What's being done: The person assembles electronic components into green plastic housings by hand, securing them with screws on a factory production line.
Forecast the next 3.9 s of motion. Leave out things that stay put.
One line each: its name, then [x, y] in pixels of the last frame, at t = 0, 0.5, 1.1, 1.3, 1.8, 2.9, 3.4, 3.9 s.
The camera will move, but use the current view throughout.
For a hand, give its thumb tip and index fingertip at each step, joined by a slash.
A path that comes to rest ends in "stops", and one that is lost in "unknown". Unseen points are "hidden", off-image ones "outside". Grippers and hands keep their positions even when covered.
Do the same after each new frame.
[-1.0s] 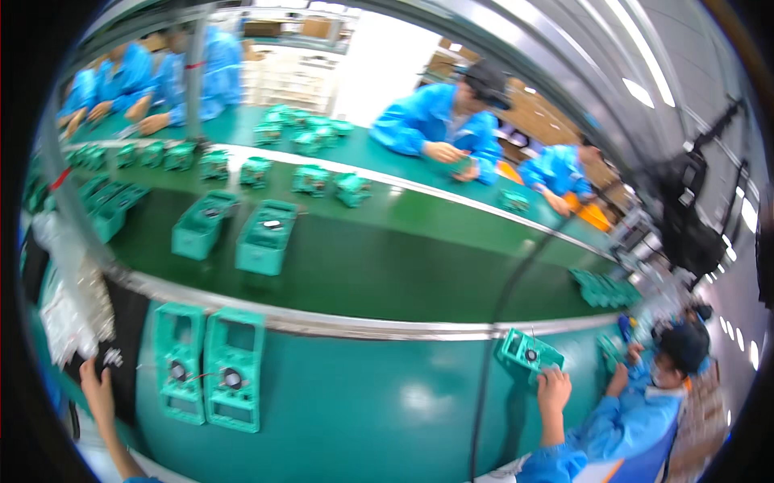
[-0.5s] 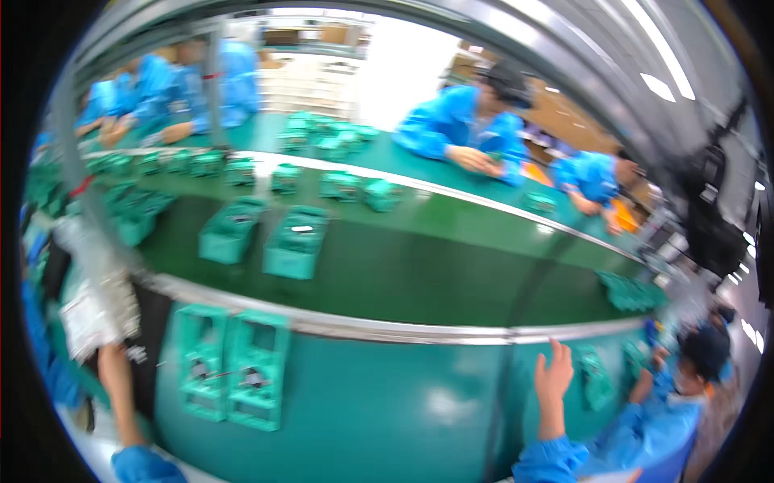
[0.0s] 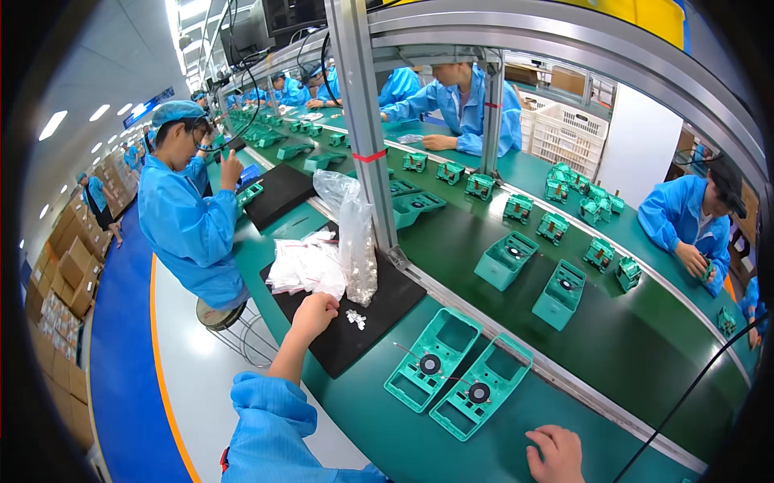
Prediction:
green plastic housing with black fan: [483, 386] [483, 386] [488, 381] [527, 396] [582, 411] [560, 422] stops
left hand: [337, 315]/[335, 308] [334, 311]/[332, 307] [371, 331]/[376, 334] [482, 388]/[483, 388] [558, 460]/[556, 457] outside/[543, 478] stops
right hand: [535, 449]/[535, 434] [533, 454]/[532, 440] [502, 422]/[503, 405] [534, 433]/[533, 423] [560, 464]/[568, 456] [568, 421]/[573, 420] [566, 419]/[571, 418] [570, 413]/[574, 410]

